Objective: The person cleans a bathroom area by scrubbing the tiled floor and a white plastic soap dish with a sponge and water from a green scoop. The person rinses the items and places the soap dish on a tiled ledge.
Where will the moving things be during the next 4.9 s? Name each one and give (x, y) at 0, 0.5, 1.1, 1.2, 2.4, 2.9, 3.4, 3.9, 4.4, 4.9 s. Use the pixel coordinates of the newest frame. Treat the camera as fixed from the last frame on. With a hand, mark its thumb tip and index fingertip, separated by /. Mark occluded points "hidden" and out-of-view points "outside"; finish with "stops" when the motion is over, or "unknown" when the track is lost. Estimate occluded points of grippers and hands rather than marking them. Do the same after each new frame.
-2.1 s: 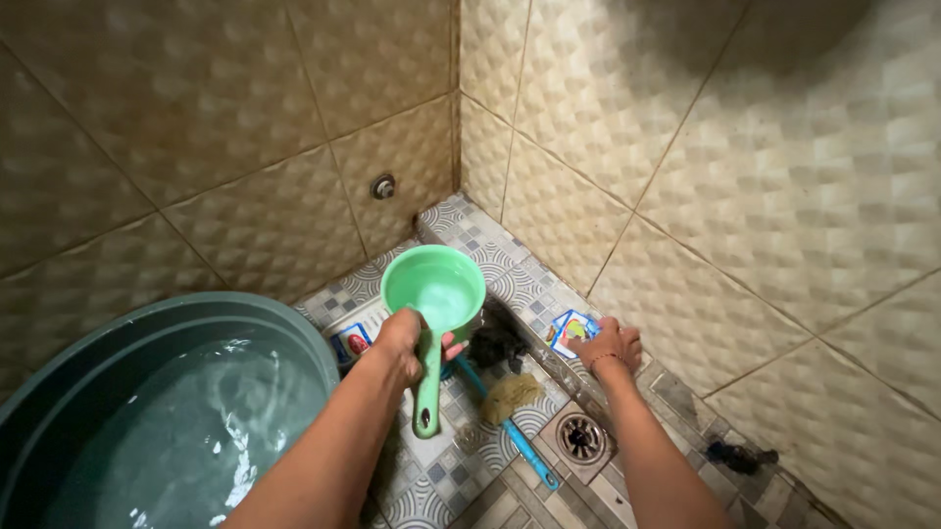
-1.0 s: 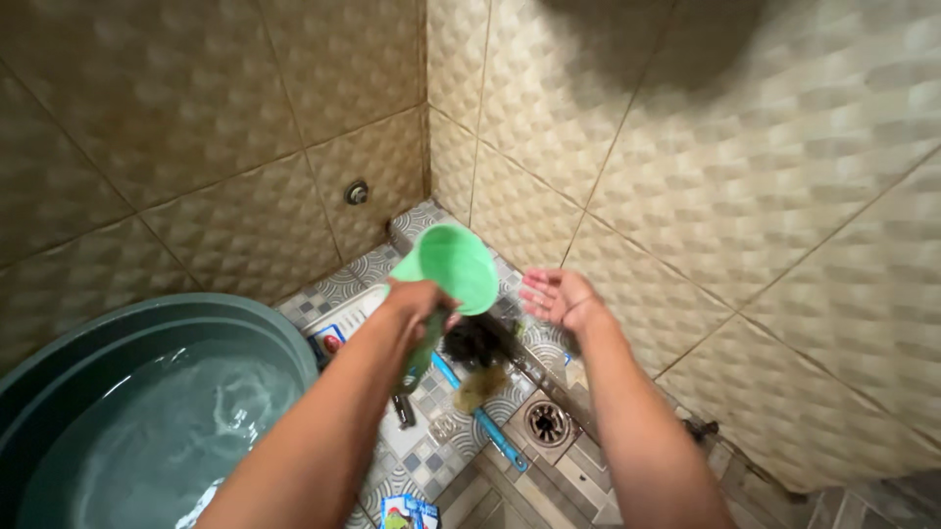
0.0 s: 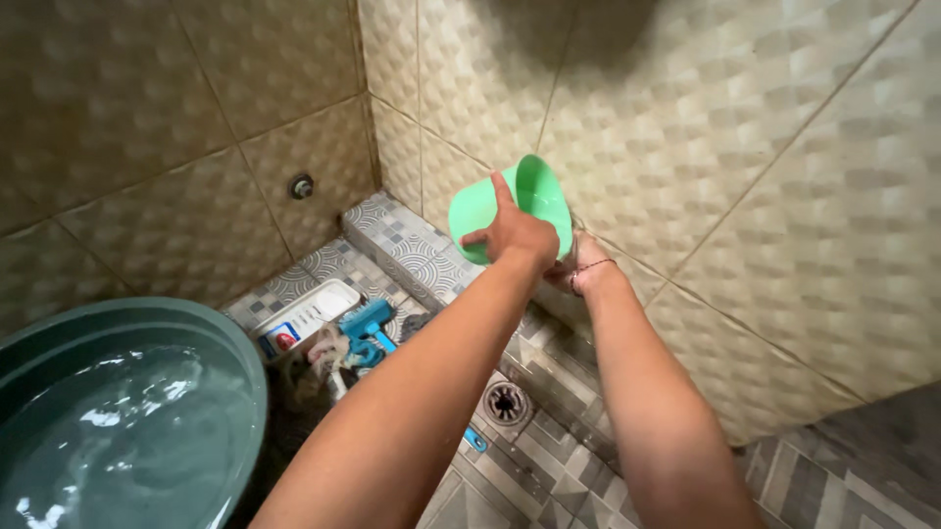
green plastic water scoop: (512, 215) (530, 218) (565, 258) (564, 255) (577, 228) (378, 210) (360, 267) (413, 259) (451, 249) (455, 247)
small black clump of scourer: (659, 430) (659, 430) (632, 404) (653, 387) (811, 511) stops
black hand scrub brush: (338, 386) (338, 386) (338, 386) (338, 386) (338, 386) (338, 386) (366, 407) (548, 338) (599, 342) (518, 260)
left hand: (536, 234)/(486, 173) (524, 242)/(490, 181) (558, 275)/(517, 230) (554, 271)/(512, 229) (554, 240)/(535, 193) (361, 226)/(363, 188) (337, 289)/(344, 263) (391, 279)/(400, 246) (428, 268)/(435, 238) (436, 269)/(440, 238)
right hand: (556, 231)/(544, 233) (580, 238)/(574, 242) (595, 390)/(601, 379) (596, 393)/(602, 386) (590, 259)/(588, 264) (450, 258)/(441, 261) (366, 430)/(391, 409) (548, 347)/(571, 344) (596, 360)/(603, 341) (514, 281)/(515, 267)

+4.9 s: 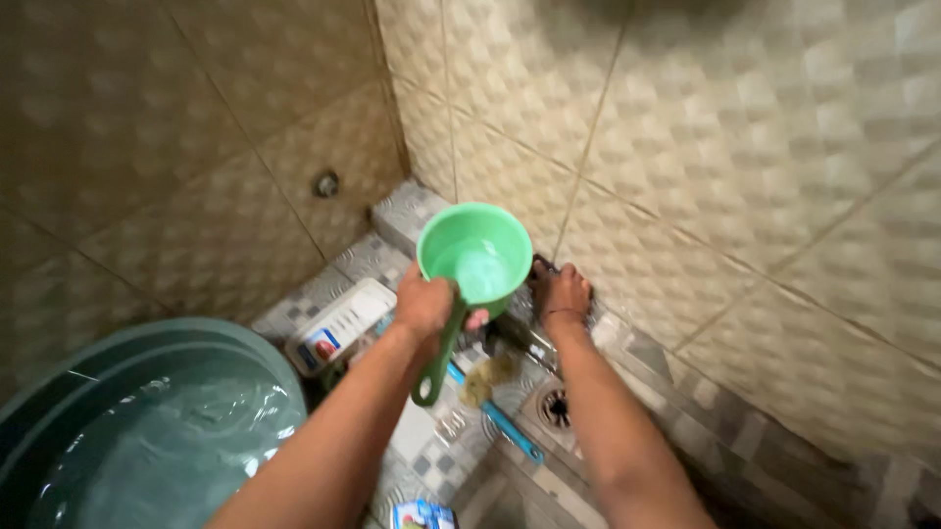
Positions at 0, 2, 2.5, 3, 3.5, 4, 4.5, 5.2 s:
green plastic water scoop: (473, 262) (548, 253) (529, 262) (522, 270) (540, 275) (554, 278) (666, 294) (660, 315)
black hand scrub brush: (545, 272) (700, 379) (656, 379) (743, 335) (774, 338) (857, 322) outside (831, 376)
left hand: (453, 289)/(456, 251) (539, 287)/(509, 240) (522, 294)/(501, 248) (512, 300)/(495, 256) (526, 306)/(521, 264) (539, 309)/(529, 269) (642, 326)/(629, 275) (638, 342)/(635, 296)
right hand: (538, 285)/(539, 269) (681, 380)/(680, 361) (640, 376)/(658, 370) (747, 357)/(718, 327) (769, 355)/(757, 329) (826, 336)/(850, 317) (865, 327)/(926, 313) (778, 373)/(829, 360)

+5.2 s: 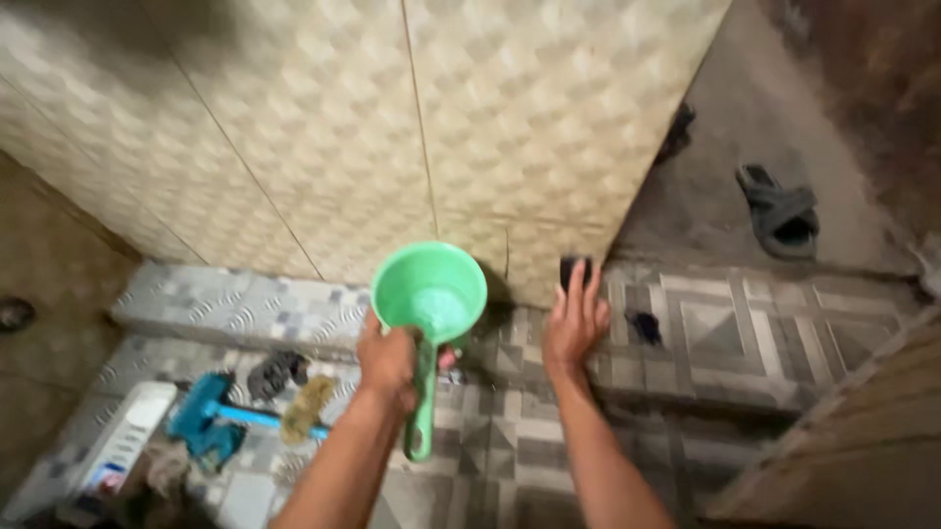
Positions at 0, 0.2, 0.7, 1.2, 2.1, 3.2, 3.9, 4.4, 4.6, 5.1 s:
green plastic water scoop: (429, 297) (405, 288) (380, 311) (373, 309) (350, 315) (317, 327) (303, 335) (288, 337) (283, 347) (273, 334)
black hand scrub brush: (575, 276) (576, 193) (498, 263) (503, 255) (440, 256) (419, 192) (373, 191) (353, 251) (289, 130) (269, 342)
left hand: (419, 333)/(403, 291) (397, 323)/(384, 281) (372, 348)/(357, 312) (366, 347)/(354, 311) (344, 353)/(338, 312) (313, 365)/(299, 325) (296, 377)/(272, 340) (284, 374)/(253, 339) (277, 378)/(243, 339) (273, 367)/(235, 327)
right hand: (560, 286)/(580, 259) (545, 239)/(568, 209) (511, 277)/(503, 246) (509, 277)/(506, 243) (454, 279)/(438, 247) (453, 224)/(421, 190) (408, 237)/(377, 205) (374, 239)/(328, 220) (342, 190)/(291, 159) (293, 353)/(277, 318)

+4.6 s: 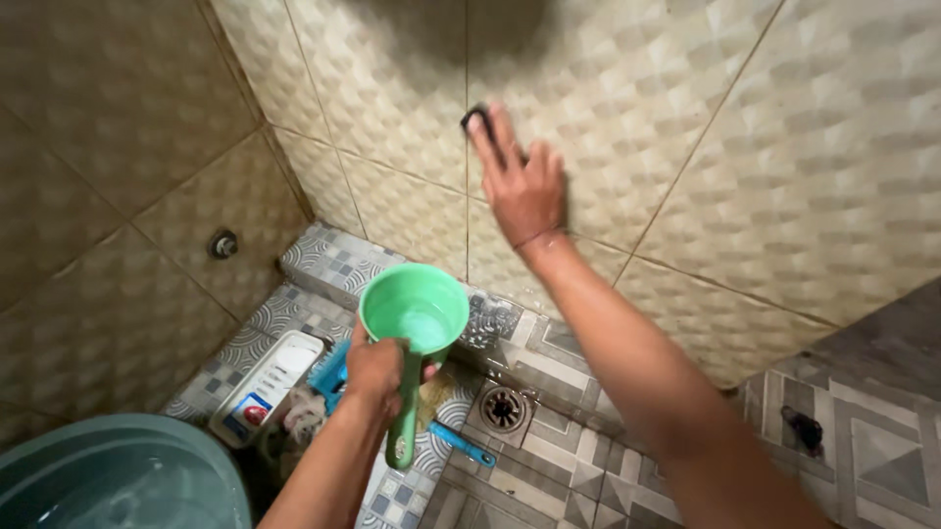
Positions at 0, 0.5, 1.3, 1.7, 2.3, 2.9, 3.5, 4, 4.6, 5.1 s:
green plastic water scoop: (413, 316) (411, 302) (396, 312) (393, 309) (410, 297) (435, 181) (354, 251) (349, 195) (264, 359) (197, 357)
black hand scrub brush: (481, 129) (382, 325) (451, 241) (450, 255) (522, 304) (504, 269) (449, 311) (348, 299) (376, 443) outside
left hand: (403, 341)/(383, 298) (405, 331)/(382, 285) (378, 330)/(372, 281) (385, 332)/(376, 292) (399, 319)/(377, 271) (450, 231)/(431, 153) (355, 295)/(340, 206) (327, 281)/(395, 219) (255, 376)/(251, 347) (206, 396)/(193, 377)
right hand: (503, 193)/(474, 155) (417, 323)/(408, 288) (499, 226)/(470, 197) (501, 252)/(472, 234) (542, 309)/(527, 279) (507, 231)/(487, 242) (461, 271)/(443, 281) (372, 220)/(363, 228) (408, 409)/(410, 388) (334, 374)/(333, 390)

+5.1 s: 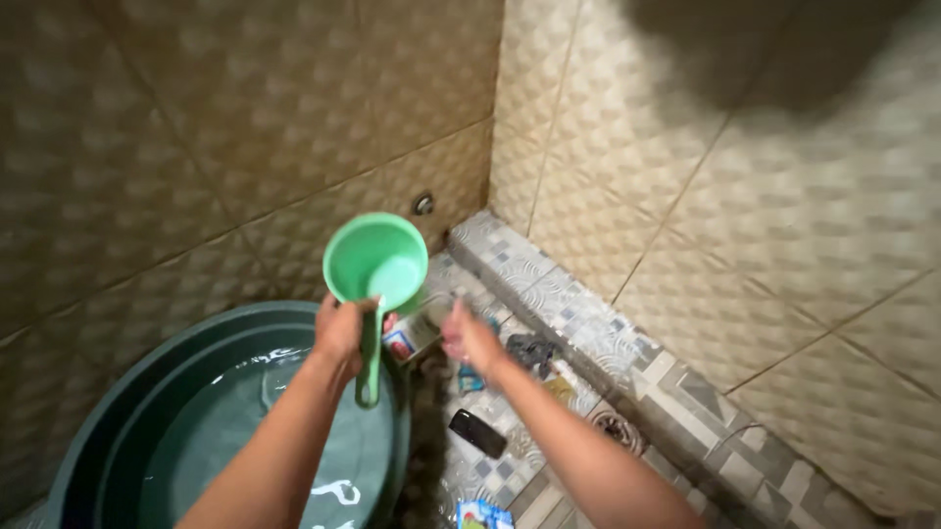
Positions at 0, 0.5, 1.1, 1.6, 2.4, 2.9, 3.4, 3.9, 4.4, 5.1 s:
green plastic water scoop: (375, 266) (306, 414) (402, 244) (498, 172) (401, 280) (389, 261) (394, 262) (398, 269) (416, 264) (457, 247)
blue long-handled brush: (491, 328) (491, 328) (491, 328) (491, 328) (491, 328) (501, 365) (510, 401) (514, 403) (503, 329) (482, 336)
dark grey mesh scrubber: (531, 353) (531, 353) (531, 353) (531, 353) (520, 355) (472, 354) hidden hidden hidden hidden
left hand: (377, 296)/(366, 281) (331, 445)/(318, 382) (405, 277)/(371, 213) (503, 208)/(480, 141) (390, 296)/(384, 265) (381, 280)/(374, 250) (384, 283)/(380, 250) (384, 287)/(381, 252) (401, 285)/(377, 236) (432, 282)/(457, 210)
right hand: (454, 316)/(444, 331) (417, 301)/(416, 316) (466, 247)/(462, 253) (531, 213)/(531, 226) (513, 347)/(504, 350) (472, 321)/(461, 341) (510, 418)/(522, 408) (510, 414)/(518, 416) (503, 328)/(493, 335) (456, 306)/(454, 311)

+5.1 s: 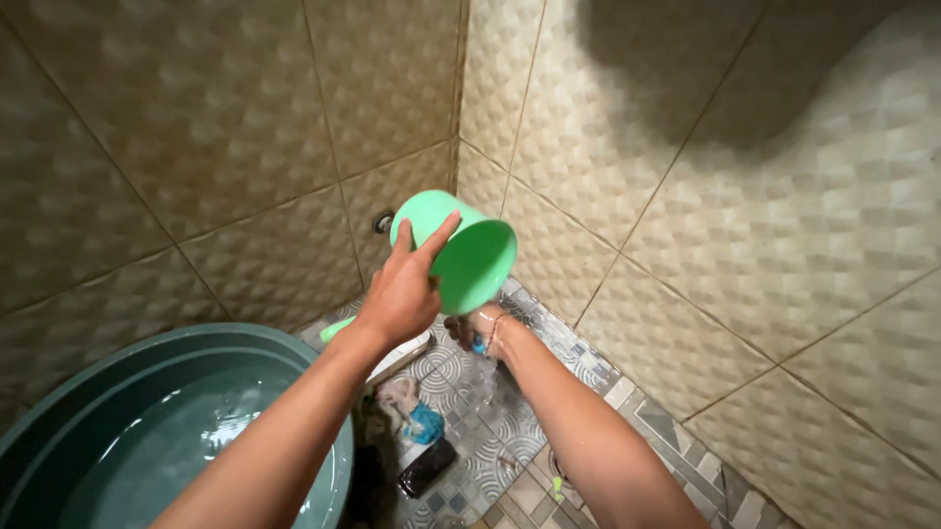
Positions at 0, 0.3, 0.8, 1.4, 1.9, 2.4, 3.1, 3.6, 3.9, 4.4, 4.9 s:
green plastic water scoop: (454, 250) (464, 221) (413, 205) (217, 421) (312, 337) (480, 293) (470, 219) (335, 324) (404, 301) (437, 270) (451, 252)
blue long-handled brush: (478, 341) (468, 299) (492, 329) (485, 348) (492, 359) (556, 394) (516, 325) (556, 319) (538, 272) (508, 158) (535, 132)
left hand: (427, 286)/(456, 211) (436, 276)/(475, 201) (384, 275)/(424, 210) (254, 421)/(249, 380) (268, 353)/(284, 318) (471, 296)/(487, 247) (457, 270)/(483, 209) (301, 329)/(313, 319) (368, 302)/(380, 297) (405, 267)/(412, 262) (422, 253)/(428, 247)
right hand: (453, 309)/(451, 314) (466, 304)/(469, 319) (523, 370)/(515, 355) (521, 401)/(520, 373) (524, 416)/(531, 400) (558, 454)/(566, 442) (536, 366)/(525, 342) (553, 275)/(558, 262) (542, 198)/(550, 195) (498, 122)/(514, 109) (528, 192)/(536, 190)

